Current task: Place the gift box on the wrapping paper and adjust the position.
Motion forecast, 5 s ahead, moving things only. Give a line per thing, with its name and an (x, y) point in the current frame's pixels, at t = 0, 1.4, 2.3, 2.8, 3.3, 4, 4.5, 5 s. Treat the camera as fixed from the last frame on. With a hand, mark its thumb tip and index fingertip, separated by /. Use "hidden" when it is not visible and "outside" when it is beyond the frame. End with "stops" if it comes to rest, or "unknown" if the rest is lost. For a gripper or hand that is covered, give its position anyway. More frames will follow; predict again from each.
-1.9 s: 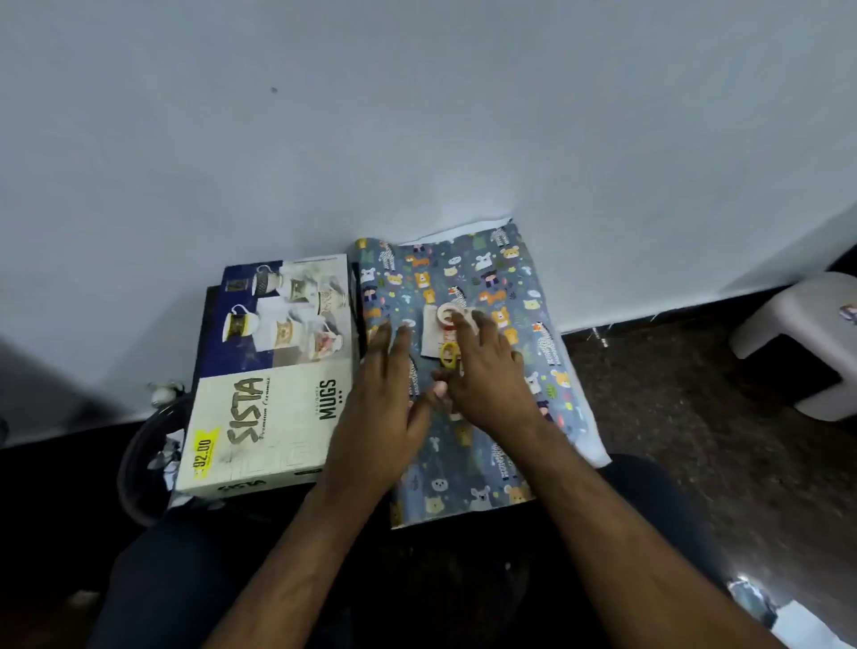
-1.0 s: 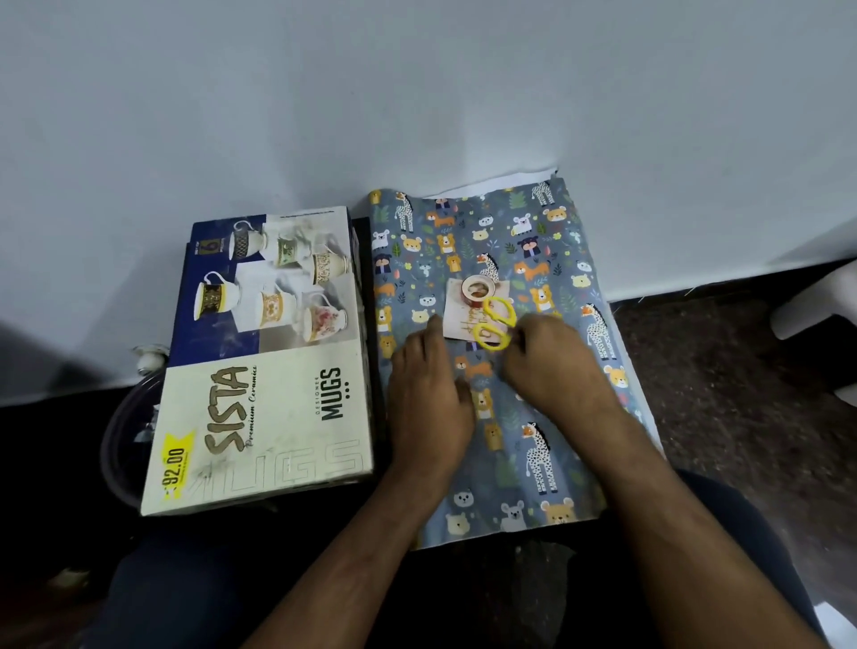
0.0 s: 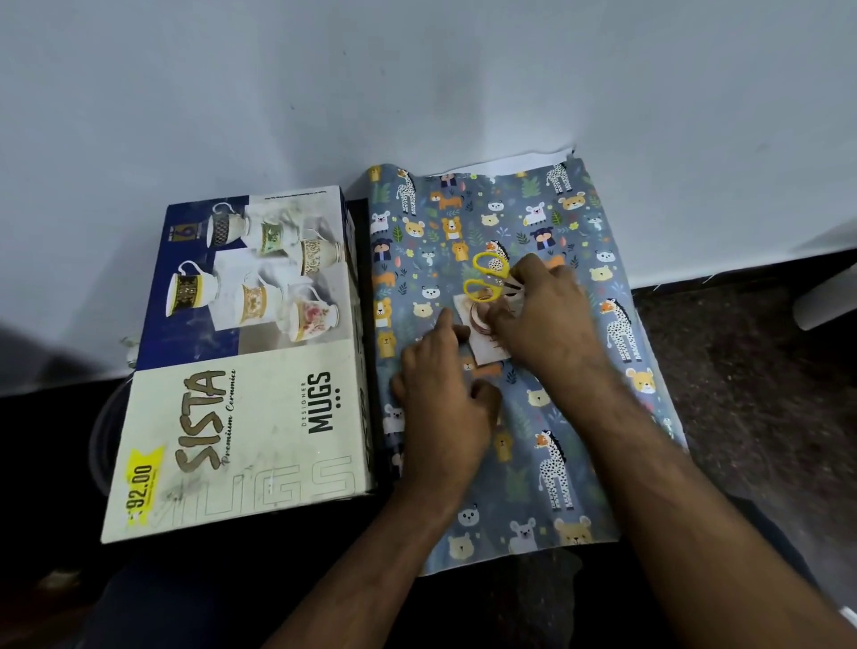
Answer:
animal-print wrapping paper: (516, 368) (516, 368) (516, 368) (546, 399) (318, 396) (324, 402) (309, 390) (241, 391)
yellow-handled scissors: (491, 278) (598, 228) (584, 216) (562, 249) (581, 230) (510, 258) (516, 273) (516, 273)
small red tape roll: (482, 317) (577, 232) (569, 265) (549, 295) (553, 272) (506, 307) hidden hidden
small greeting card: (482, 337) (548, 247) (535, 290) (514, 317) (519, 292) (506, 305) hidden hidden
left hand: (485, 382)/(443, 308) (514, 377)/(450, 288) (492, 386)/(425, 319) (474, 377)/(421, 284) (202, 372)/(210, 328) (202, 386)/(206, 345) (201, 377)/(204, 337) (133, 400)/(72, 364)
right hand: (481, 304)/(513, 275) (556, 231)/(551, 234) (560, 254)/(561, 269) (537, 283)/(532, 291) (555, 265)/(556, 275) (505, 313)/(517, 270) (450, 288)/(444, 283) (467, 281)/(403, 290)

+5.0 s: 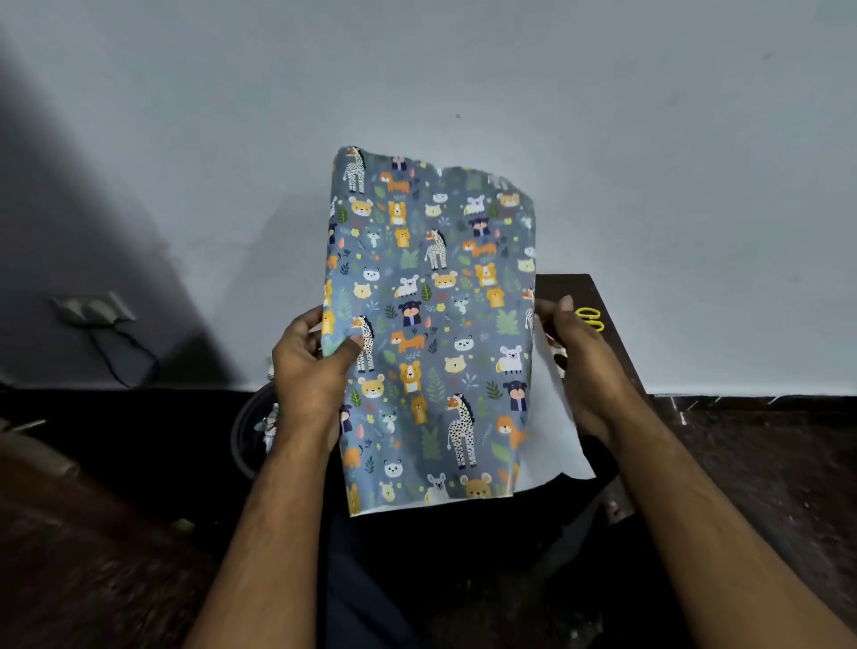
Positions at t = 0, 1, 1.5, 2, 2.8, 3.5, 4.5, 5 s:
Sista mugs gift box: hidden hidden (509, 231) (570, 249) (520, 261) (487, 264) (417, 377) (462, 407)
animal-print wrapping paper: (431, 335) (384, 367) (382, 332) (355, 340) (386, 366) (358, 363) (279, 350) (355, 369)
left hand: (362, 339)/(335, 316) (314, 385)/(309, 371) (306, 370)/(292, 359) (288, 374)/(276, 361) (382, 401)/(322, 397) (423, 392)/(418, 384) (292, 417)/(250, 359) (344, 426)/(324, 380)

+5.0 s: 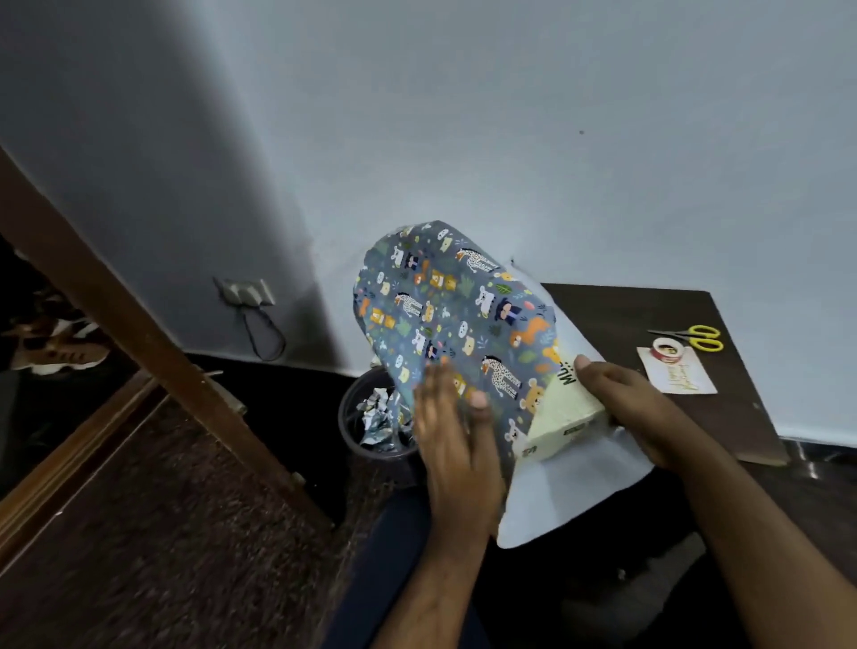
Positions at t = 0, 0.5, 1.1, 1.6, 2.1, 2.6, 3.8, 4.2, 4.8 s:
Sista mugs gift box: (562, 408) (559, 421) (593, 348) (632, 265) (592, 341) (652, 346) hidden hidden hidden
animal-print wrapping paper: (475, 355) (476, 352) (507, 325) (561, 322) (501, 336) (566, 333) (542, 340) (547, 340) (549, 344)
left hand: (473, 396)/(448, 360) (462, 381)/(453, 389) (535, 401)/(510, 376) (565, 382)/(596, 358) (488, 375)/(509, 364) (546, 412)/(558, 393) (643, 411)/(622, 403) (620, 401)/(612, 414) (606, 379)/(594, 418)
right hand: (575, 357)/(561, 387) (563, 374)/(550, 381) (660, 338)/(628, 327) (745, 380)/(719, 332) (667, 436)/(716, 439) (789, 413)/(814, 377) (784, 365)/(776, 331) (739, 358)/(746, 333) (663, 384)/(683, 344)

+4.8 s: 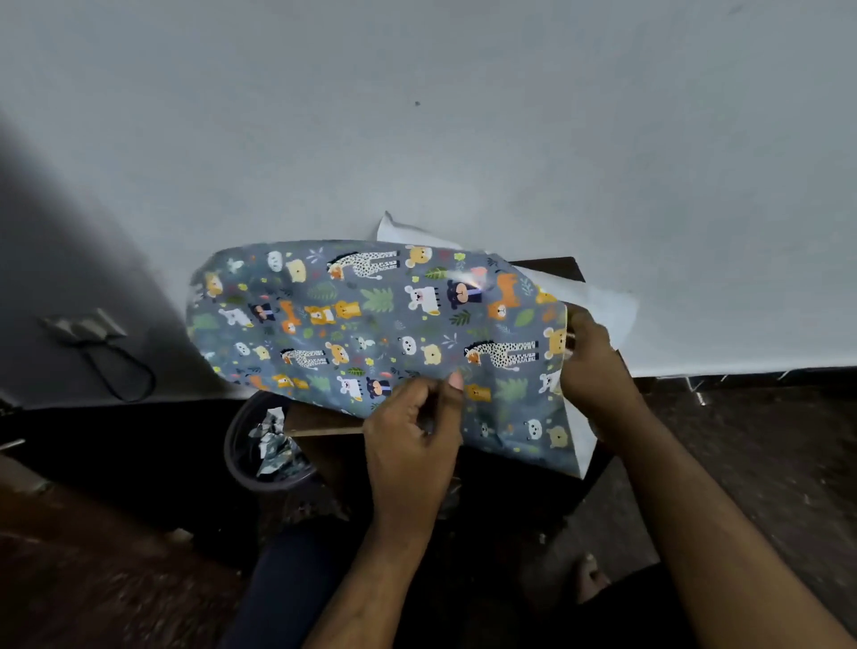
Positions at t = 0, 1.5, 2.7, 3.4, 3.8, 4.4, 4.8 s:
Sista mugs gift box: hidden (404, 368) (381, 415) (357, 424) (386, 403) (424, 367) (452, 342)
animal-print wrapping paper: (402, 341) (411, 490) (396, 553) (399, 548) (394, 504) (407, 465) (411, 431)
left hand: (452, 373)/(447, 418) (282, 414)/(298, 395) (201, 513)/(188, 484) (202, 516)/(193, 500) (210, 479)/(175, 464) (266, 392)/(188, 381) (352, 377)/(298, 353)
right hand: (525, 361)/(539, 316) (509, 439)/(465, 405) (434, 471)/(447, 471) (430, 479)/(448, 452) (458, 474)/(466, 457) (469, 434)/(495, 426) (524, 394)/(514, 404)

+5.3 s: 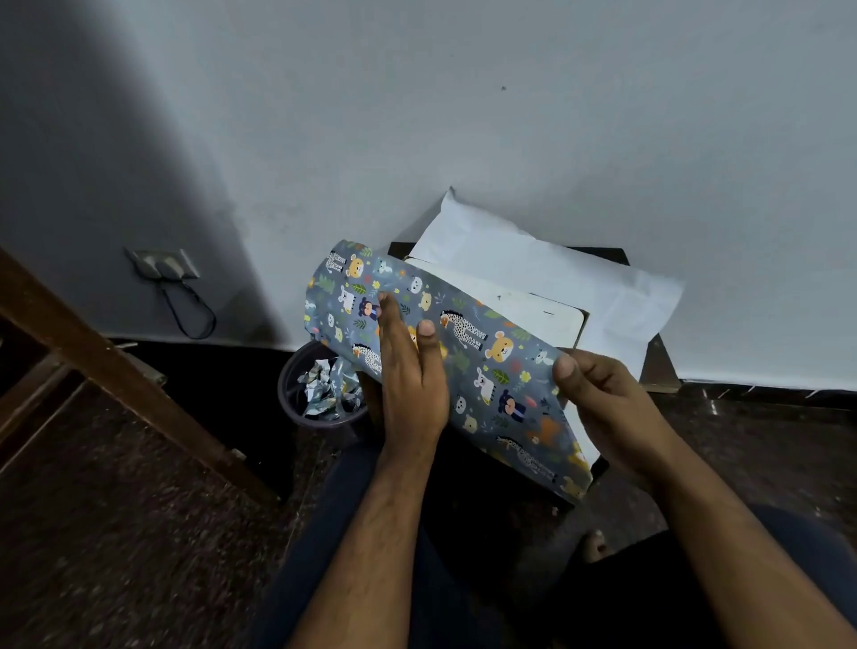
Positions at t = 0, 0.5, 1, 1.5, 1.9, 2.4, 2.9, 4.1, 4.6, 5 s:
animal-print wrapping paper: (475, 361) (492, 354) (498, 350) (495, 335) (504, 337) (501, 332) (485, 335) (492, 342) (500, 350) (486, 324)
left hand: (426, 320)/(386, 296) (465, 339)/(423, 304) (472, 333)/(441, 307) (471, 336)/(447, 306) (431, 323)/(426, 307) (326, 322)/(312, 318) (298, 306)/(321, 315) (484, 306)/(457, 295) (493, 294)/(481, 279) (509, 302)/(484, 281)
right hand: (560, 355)/(536, 392) (595, 339)/(609, 300) (611, 343)/(624, 325) (489, 352)/(487, 337) (463, 339)/(463, 322) (440, 287)/(441, 277) (418, 287)/(427, 259) (494, 277)/(518, 268) (538, 246)/(547, 222) (515, 206)/(498, 205)

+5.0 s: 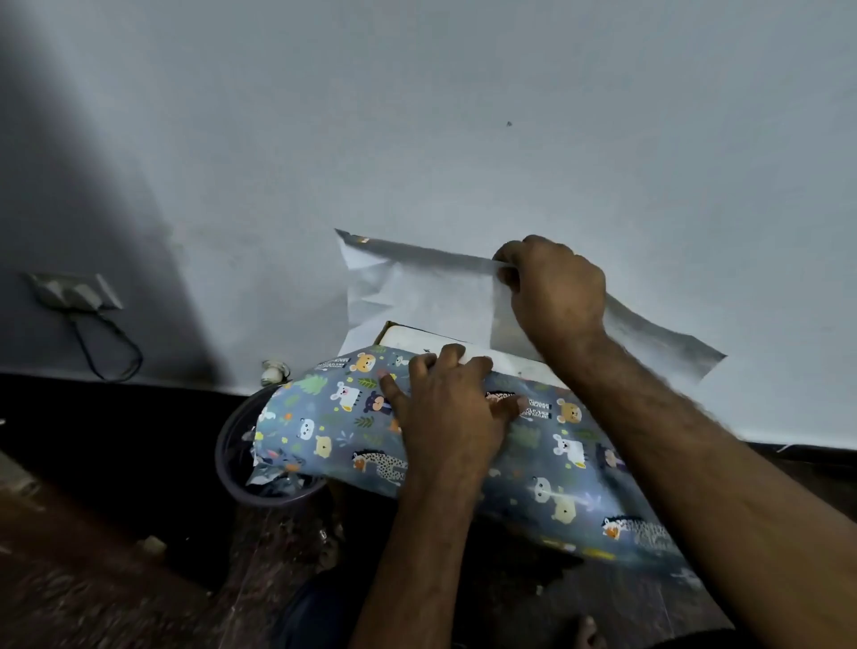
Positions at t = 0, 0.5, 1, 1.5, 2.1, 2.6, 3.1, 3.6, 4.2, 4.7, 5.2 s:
animal-print wrapping paper: (489, 408) (438, 405) (442, 397) (455, 397) (450, 404) (450, 418) (449, 417) (442, 416) (466, 410) (461, 402) (459, 418)
left hand: (522, 386)/(487, 353) (487, 369)/(452, 353) (468, 371)/(441, 343) (477, 379)/(446, 345) (443, 372)/(432, 361) (352, 338)/(339, 327) (298, 359)/(241, 340) (302, 356)/(313, 316) (479, 389)/(463, 387) (478, 367)/(458, 340) (570, 370)/(580, 349)
right hand: (526, 264)/(504, 260) (485, 276)/(461, 269) (476, 268)/(453, 260) (485, 255)/(465, 254) (463, 366)/(449, 353) (454, 389)/(447, 370) (441, 387)/(442, 386) (440, 386)/(442, 384) (486, 347)/(496, 343) (487, 348)/(499, 322) (638, 366)/(625, 340)

